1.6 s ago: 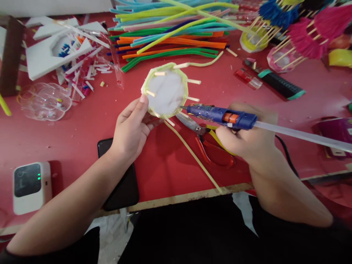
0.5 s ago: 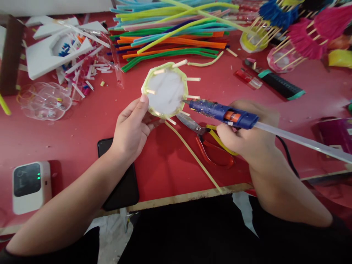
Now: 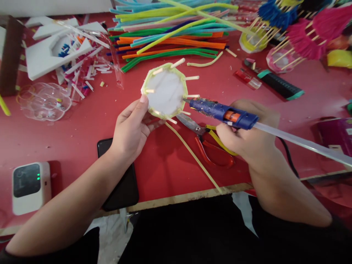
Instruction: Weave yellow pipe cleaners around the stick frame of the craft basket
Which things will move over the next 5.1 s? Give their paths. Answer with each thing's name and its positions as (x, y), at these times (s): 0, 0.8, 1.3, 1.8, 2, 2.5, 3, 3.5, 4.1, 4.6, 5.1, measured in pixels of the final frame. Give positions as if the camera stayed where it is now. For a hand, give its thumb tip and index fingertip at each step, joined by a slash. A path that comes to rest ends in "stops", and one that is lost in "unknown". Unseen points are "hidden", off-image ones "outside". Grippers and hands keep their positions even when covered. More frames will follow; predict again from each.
white craft basket with sticks and yellow rim: (165, 91) (164, 91) (164, 91) (164, 90) (164, 90) (165, 92) (158, 87) (145, 77) (140, 71) (160, 85) (167, 87)
blue hot glue gun: (225, 114) (224, 115) (222, 117) (225, 115) (226, 115) (228, 114) (241, 96) (255, 107) (261, 109) hidden hidden
long yellow pipe cleaner: (194, 155) (194, 155) (194, 155) (194, 155) (194, 155) (194, 155) (194, 155) (194, 155) (169, 136) hidden (176, 100)
left hand: (147, 93)/(152, 102) (146, 93)/(152, 103) (144, 96)/(153, 101) (143, 96)/(154, 103) (142, 96)/(153, 103) (146, 96)/(150, 103) (137, 97)/(144, 97) (126, 90)/(131, 91) (128, 91)/(126, 93) (143, 98)/(145, 97) (154, 100)/(155, 100)
right hand: (222, 124)/(238, 126) (221, 125)/(237, 127) (221, 126)/(228, 128) (221, 123)/(225, 123) (223, 123)/(225, 122) (222, 120)/(222, 120) (242, 114)/(234, 98) (241, 107)/(235, 100) (180, 136)/(169, 132) (218, 81)/(200, 88) (194, 94)/(191, 111)

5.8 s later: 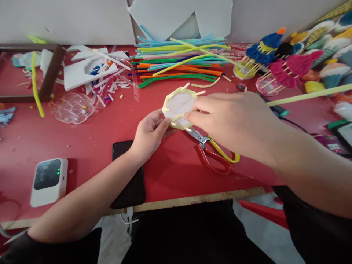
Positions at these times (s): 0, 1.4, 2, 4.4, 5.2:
long yellow pipe cleaner: (275, 103) (179, 126) (178, 127) (180, 127) (173, 123)
left hand: (175, 117)/(177, 114) (176, 118)/(178, 115) (175, 118)/(176, 116) (178, 125)/(178, 112) (180, 126)/(178, 118)
right hand: (201, 118)/(203, 129) (183, 114)/(181, 124) (180, 115)/(177, 126) (186, 123)/(174, 117) (188, 123)/(172, 121)

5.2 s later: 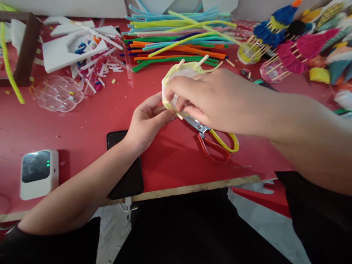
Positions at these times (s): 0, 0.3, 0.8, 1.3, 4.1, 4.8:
white craft basket with sticks and yellow rim: (179, 85) (178, 86) (179, 86) (178, 85) (183, 97) (183, 97)
long yellow pipe cleaner: (172, 109) (170, 109) (171, 107) (169, 107) (282, 155) (277, 157)
left hand: (179, 114)/(176, 104) (180, 116)/(176, 107) (182, 118)/(176, 101) (182, 116)/(177, 108) (180, 109)/(179, 102) (176, 104)/(184, 103)
right hand: (187, 110)/(170, 109) (185, 113)/(167, 110) (189, 108)/(166, 99) (188, 112)/(165, 106) (189, 110)/(152, 81) (184, 108)/(155, 70)

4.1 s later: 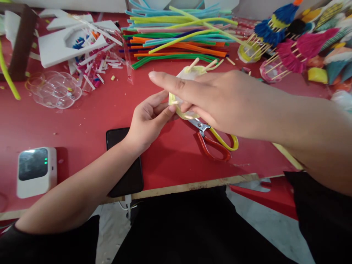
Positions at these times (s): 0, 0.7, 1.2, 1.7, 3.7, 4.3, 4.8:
long yellow pipe cleaner: (283, 152) (278, 154) (275, 156) (279, 151) (277, 148) (275, 149) (273, 149)
left hand: (181, 106)/(180, 99) (178, 101)/(185, 101) (178, 111)/(181, 105) (176, 109)/(176, 105) (185, 111)/(186, 91) (184, 107)/(187, 93) (180, 105)/(183, 93)
right hand: (190, 107)/(153, 77) (185, 105)/(157, 66) (182, 110)/(155, 80) (190, 108)/(177, 113) (187, 107)/(189, 115) (190, 104)/(182, 96) (189, 108)/(178, 97)

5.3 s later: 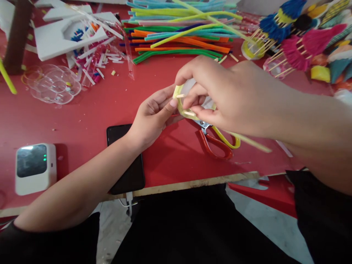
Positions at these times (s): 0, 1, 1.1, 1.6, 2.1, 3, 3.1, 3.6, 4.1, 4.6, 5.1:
white craft basket with sticks and yellow rim: (189, 90) (187, 89) (186, 89) (187, 89) (186, 93) (185, 94) (185, 95) (187, 96) stops
long yellow pipe cleaner: (246, 140) (230, 141) (250, 143) (272, 148) (270, 142) (274, 144) (275, 139) (282, 112) (290, 77) (191, 120) (287, 86)
left hand: (183, 101)/(188, 88) (182, 109)/(181, 92) (181, 108)/(181, 91) (181, 102)/(183, 90) (182, 105)/(186, 92) (183, 110)/(188, 100) (184, 111)/(189, 103) (186, 111)/(190, 102) (182, 111)/(189, 103) (184, 111)/(192, 101) (183, 111)/(190, 100)
right hand: (194, 108)/(176, 94) (196, 110)/(184, 107) (196, 109)/(184, 107) (195, 105)/(187, 111) (189, 106)/(187, 116) (196, 110)/(190, 117) unknown

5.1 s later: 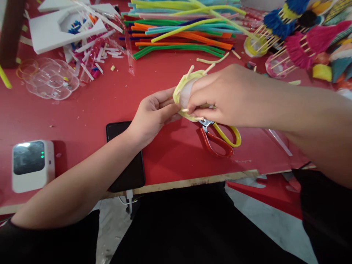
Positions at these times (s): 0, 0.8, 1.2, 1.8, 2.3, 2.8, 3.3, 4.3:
white craft basket with sticks and yellow rim: (188, 95) (192, 95) (192, 95) (191, 92) (188, 90) (188, 89) (189, 86) (186, 81)
long yellow pipe cleaner: (293, 83) (192, 117) (191, 118) (191, 116) (184, 114) (183, 112) (180, 106) (177, 103)
left hand: (184, 108)/(191, 97) (191, 115)/(196, 94) (192, 114)/(197, 96) (189, 112)/(196, 96) (188, 106)/(190, 95) (186, 107)/(190, 92) (188, 108)/(187, 89) (186, 105)/(185, 89)
right hand: (195, 111)/(195, 122) (193, 107)/(191, 117) (196, 108)/(195, 119) (195, 106)/(191, 116) (192, 109)/(184, 115) (192, 109)/(183, 116) (191, 109)/(185, 116) (184, 102)/(178, 110)

